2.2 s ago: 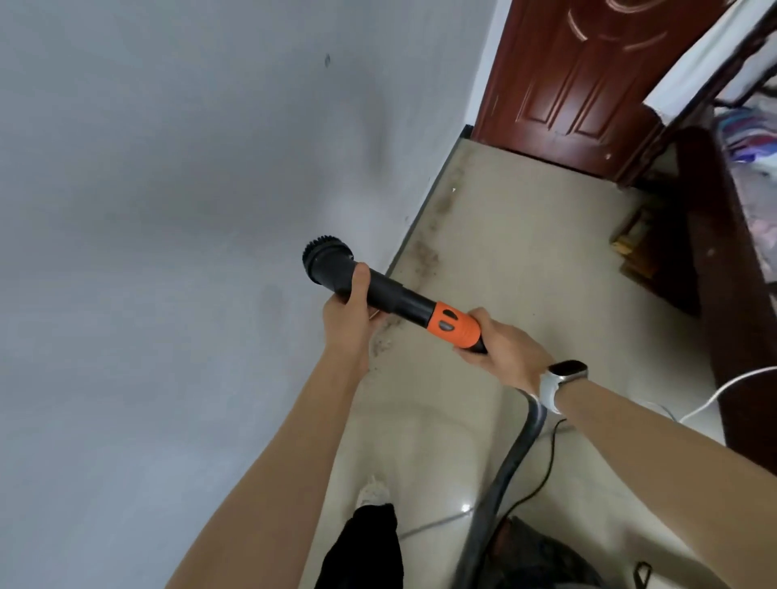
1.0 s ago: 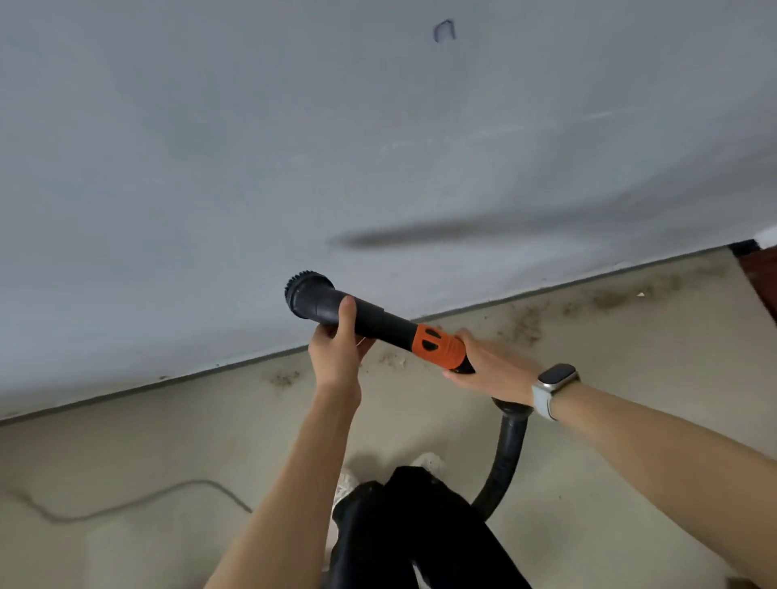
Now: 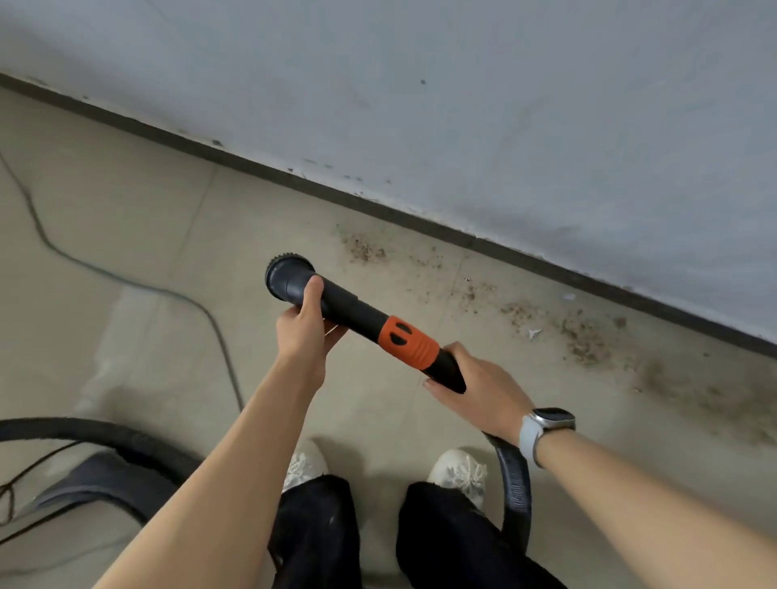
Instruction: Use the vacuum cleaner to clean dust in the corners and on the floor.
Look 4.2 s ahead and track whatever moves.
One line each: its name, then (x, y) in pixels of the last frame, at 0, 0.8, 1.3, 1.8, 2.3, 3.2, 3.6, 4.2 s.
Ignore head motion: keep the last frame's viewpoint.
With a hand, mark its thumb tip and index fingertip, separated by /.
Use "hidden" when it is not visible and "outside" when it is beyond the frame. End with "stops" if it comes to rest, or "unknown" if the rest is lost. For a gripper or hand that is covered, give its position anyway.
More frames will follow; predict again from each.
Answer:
black and orange vacuum hose wand with brush nozzle: (408, 344) (324, 271) (351, 264) (426, 297) (460, 315) (342, 279) (378, 295) (418, 323)
left hand: (321, 280)/(330, 296) (318, 250)/(312, 256) (348, 252)/(338, 246) (426, 285)/(420, 278) (462, 303)/(459, 299) (340, 267)/(336, 257) (376, 281)/(372, 273) (420, 311)/(421, 309)
right hand: (424, 377)/(438, 365) (330, 293)/(342, 285) (364, 301)/(372, 297) (434, 337)/(442, 333) (467, 357)/(476, 356) (356, 318)/(364, 311) (384, 333)/(397, 330) (417, 361)/(432, 364)

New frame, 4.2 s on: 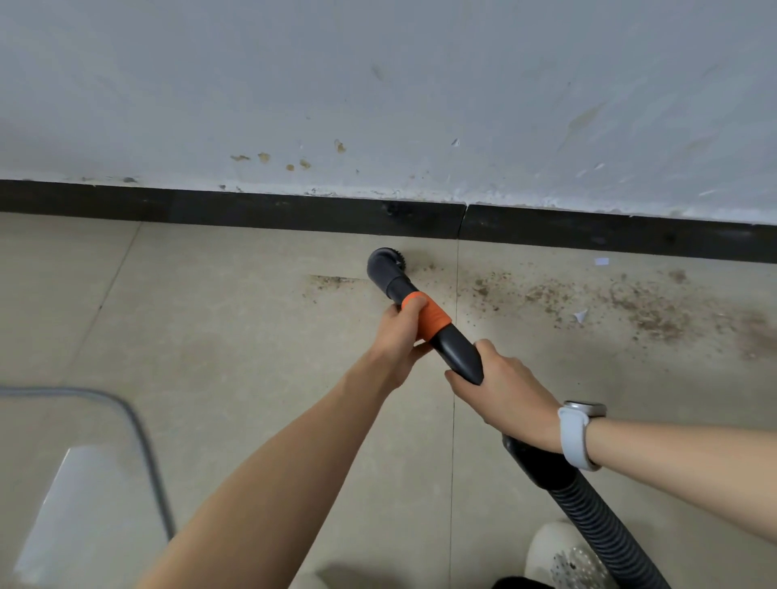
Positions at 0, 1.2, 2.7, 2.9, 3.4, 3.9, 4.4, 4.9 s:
black and orange vacuum hose wand with brush nozzle: (429, 316) (428, 337) (509, 345) (497, 367) (315, 344) (335, 342) (392, 357) (465, 354)
left hand: (425, 300)/(426, 304) (417, 307)/(423, 323) (501, 310)/(501, 325) (485, 329)/(486, 349) (306, 318)/(313, 332) (328, 316)/(332, 331) (383, 327)/(390, 345) (458, 321)/(460, 340)
right hand: (444, 369)/(468, 368) (441, 390)/(452, 381) (520, 399)/(528, 394) (507, 422)/(519, 418) (334, 396)/(349, 379) (350, 394)/(365, 381) (410, 413)/(424, 402) (475, 413)/(492, 405)

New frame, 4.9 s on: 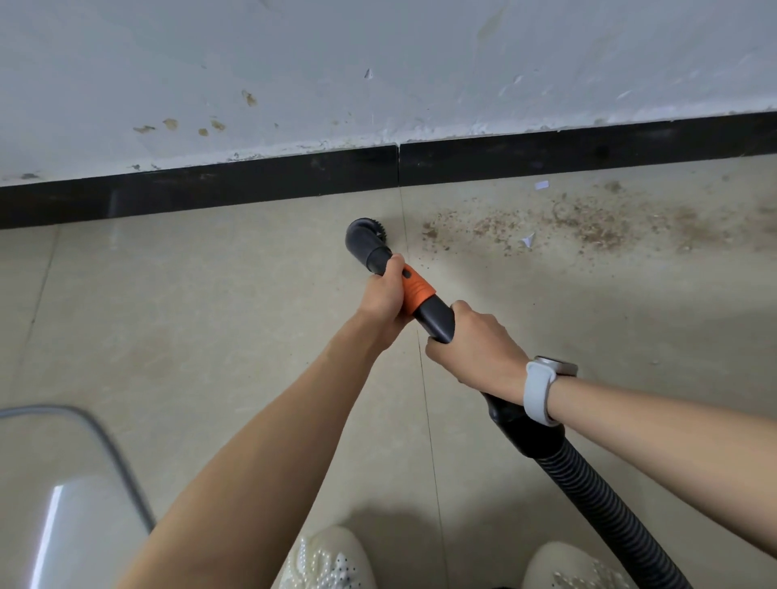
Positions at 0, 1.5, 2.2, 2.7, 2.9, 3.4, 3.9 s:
black and orange vacuum hose wand with brush nozzle: (414, 289) (457, 344) (465, 332) (428, 265) (400, 257) (338, 309) (397, 274)
left hand: (403, 259)/(408, 278) (437, 309)/(440, 325) (445, 298)/(446, 314) (415, 232)/(419, 249) (385, 227)/(389, 243) (320, 280)/(326, 297) (387, 242)/(389, 260)
right hand: (431, 342)/(446, 332) (479, 395)/(491, 388) (482, 382)/(495, 376) (442, 312)/(450, 304) (413, 303)/(420, 295) (366, 351)/(373, 338) (417, 319)/(428, 312)

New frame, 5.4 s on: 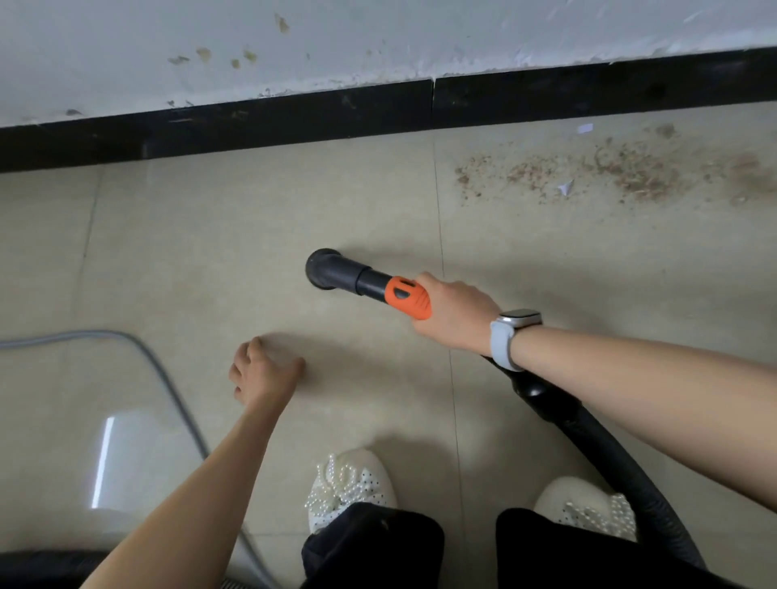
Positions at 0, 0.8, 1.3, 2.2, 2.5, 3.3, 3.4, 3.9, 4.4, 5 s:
black and orange vacuum hose wand with brush nozzle: (409, 298) (483, 328) (522, 319) (498, 365) (564, 345) (622, 356) (612, 368) (532, 267) (539, 262) (547, 187)
left hand: (297, 357)/(256, 338) (368, 353)/(365, 293) (409, 311)/(404, 269) (364, 328)/(340, 290) (380, 321)/(364, 284) (464, 329)/(448, 276) (447, 312)/(432, 264) (419, 303)/(395, 247) stops
right hand: (415, 312)/(416, 290) (488, 348)/(487, 332) (496, 316)/(503, 302) (478, 361)/(473, 340) (538, 336)/(538, 315) (592, 344)/(604, 324) (580, 366)/(585, 326) (523, 273)/(530, 250) (528, 287)/(541, 263) (540, 212)/(564, 209)

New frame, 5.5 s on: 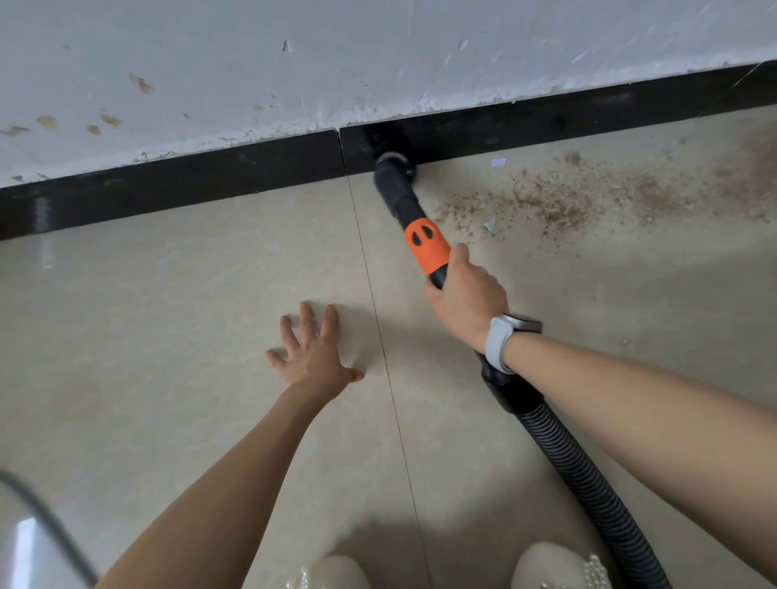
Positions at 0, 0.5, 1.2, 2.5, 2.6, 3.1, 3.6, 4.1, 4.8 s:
black and orange vacuum hose wand with brush nozzle: (427, 247) (330, 261) (367, 243) (366, 239) (389, 242) (556, 263) hidden hidden hidden
left hand: (358, 370)/(328, 303) (358, 371)/(327, 302) (359, 370)/(322, 304) (271, 390)/(229, 333) (274, 379)/(236, 341) (224, 322)/(255, 322) unknown
right hand: (431, 273)/(450, 261) (343, 289)/(355, 266) (379, 266)/(395, 251) (376, 265)/(393, 249) (397, 270)/(419, 257) (604, 353)/(599, 284) unknown

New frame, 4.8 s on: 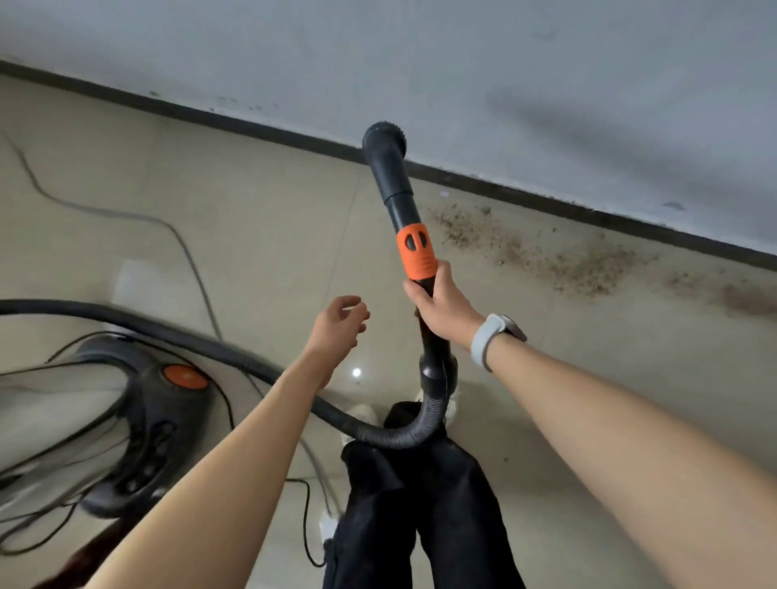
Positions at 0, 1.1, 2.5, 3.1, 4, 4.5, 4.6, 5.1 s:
black and orange vacuum hose wand with brush nozzle: (416, 251) (425, 275) (413, 235) (458, 241) (405, 242) (383, 249) (389, 251) (371, 271)
left hand: (362, 303)/(361, 298) (424, 340)/(416, 345) (409, 276)/(411, 297) (442, 281)/(439, 301) (401, 284)/(405, 299) (380, 289)/(388, 305) (383, 292)/(390, 308) (373, 306)/(378, 318)
right hand: (405, 281)/(420, 272) (412, 288)/(418, 292) (400, 240)/(401, 242) (438, 239)/(445, 241) (390, 246)/(396, 245) (365, 253)/(370, 253) (372, 256)/(375, 254) (361, 280)/(365, 281)

